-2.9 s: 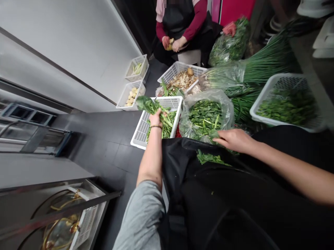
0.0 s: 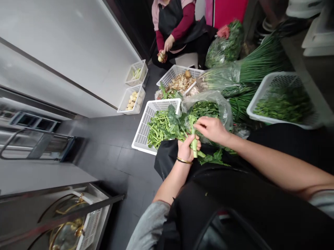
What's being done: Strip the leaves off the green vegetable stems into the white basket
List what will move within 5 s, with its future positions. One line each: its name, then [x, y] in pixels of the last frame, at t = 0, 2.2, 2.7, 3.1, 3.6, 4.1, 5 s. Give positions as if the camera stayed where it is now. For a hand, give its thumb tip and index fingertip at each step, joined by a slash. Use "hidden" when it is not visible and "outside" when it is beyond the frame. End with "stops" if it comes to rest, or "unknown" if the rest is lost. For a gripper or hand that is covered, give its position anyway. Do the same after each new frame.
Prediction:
bunch of leafy green stems: [190, 131] [191, 133] [193, 133] [193, 133] [192, 134] [199, 138] [193, 133]
left hand: [194, 134]/[194, 136] [195, 129]/[195, 131] [196, 130]/[195, 134] [198, 130]/[196, 131] [195, 130]/[193, 132] [201, 131]/[202, 136] [201, 134]/[205, 135]
right hand: [191, 129]/[196, 134] [202, 148]/[197, 146] [198, 135]/[200, 137] [197, 127]/[203, 132] [208, 147]/[202, 143] [198, 128]/[204, 133] [194, 127]/[203, 131]

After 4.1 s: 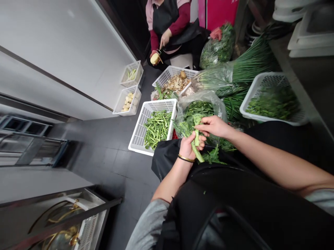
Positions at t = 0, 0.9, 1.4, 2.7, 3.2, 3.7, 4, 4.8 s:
bunch of leafy green stems: [195, 138] [190, 133] [194, 131] [192, 130] [193, 134] [194, 132] [189, 133] [188, 135]
left hand: [197, 130]/[199, 135] [197, 133]/[202, 134] [197, 132]/[198, 134] [195, 135]/[194, 139] [192, 131]/[196, 137] [193, 133]/[195, 138] [185, 130]/[191, 136] [187, 132]/[191, 137]
right hand: [194, 127]/[200, 132] [190, 127]/[199, 131] [191, 127]/[198, 129] [192, 132]/[199, 134] [192, 131]/[199, 133] [191, 129]/[197, 131] [197, 125]/[201, 131] [202, 137]/[207, 139]

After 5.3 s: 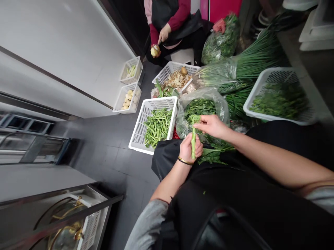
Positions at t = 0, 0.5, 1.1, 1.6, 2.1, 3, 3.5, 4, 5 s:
bunch of leafy green stems: [194, 135] [152, 122] hidden hidden hidden hidden hidden hidden hidden
leafy green vegetable stem: hidden hidden hidden hidden hidden hidden [196, 110] [186, 118] [173, 119]
left hand: [194, 133]/[199, 139] [159, 119]/[157, 118] [200, 141]/[200, 141] [204, 154]/[203, 154] [188, 123]/[184, 122] [185, 119]/[184, 118] [198, 128]/[188, 108] [190, 124]/[191, 121] [182, 126]/[183, 125]
right hand: [192, 126]/[197, 130] [231, 116]/[236, 109] [226, 144]/[223, 143] unknown

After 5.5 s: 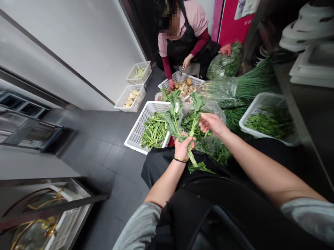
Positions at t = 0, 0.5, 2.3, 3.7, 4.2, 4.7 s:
leafy green vegetable stem: [194, 124] [192, 125] hidden [194, 121] [192, 131] [178, 130]
right hand: [199, 115]/[201, 121] [190, 124]/[196, 128] [205, 149]/[206, 146] [191, 130]/[194, 133] [189, 128]/[196, 133] [207, 149]/[214, 156]

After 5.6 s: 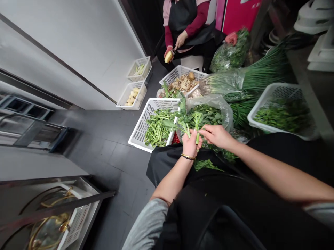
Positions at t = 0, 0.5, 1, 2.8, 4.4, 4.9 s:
leafy green vegetable stem: [184, 122] [187, 128] [150, 109] [190, 132] [193, 137] hidden
leafy green vegetable stem: [197, 127] [199, 130] [159, 121] hidden hidden hidden
left hand: [195, 129]/[195, 133] [198, 130]/[197, 135] [165, 114]/[165, 116] [190, 126]/[192, 132] [196, 131]/[193, 132] [178, 118]/[176, 115]
right hand: [198, 133]/[206, 139] [199, 129]/[203, 134] [219, 150]/[221, 152] [195, 133]/[201, 140] unknown

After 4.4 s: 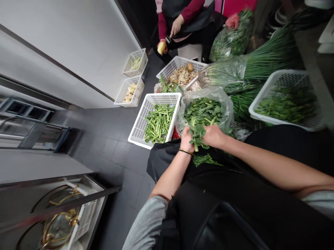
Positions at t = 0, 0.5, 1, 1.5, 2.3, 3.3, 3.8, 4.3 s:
leafy green vegetable stem: hidden hidden hidden [205, 114] [201, 94] [175, 122] [173, 126] [186, 126]
thick leafy green stem: hidden hidden [193, 110] [206, 119] [222, 112] [202, 139] [202, 131] [201, 122]
left hand: [194, 127]/[191, 128] [176, 115]/[174, 111] [177, 116]/[177, 114] [182, 118]/[183, 116] [197, 112]/[203, 103] [180, 120]/[186, 119] [183, 129]/[185, 131] [198, 129]/[199, 127]

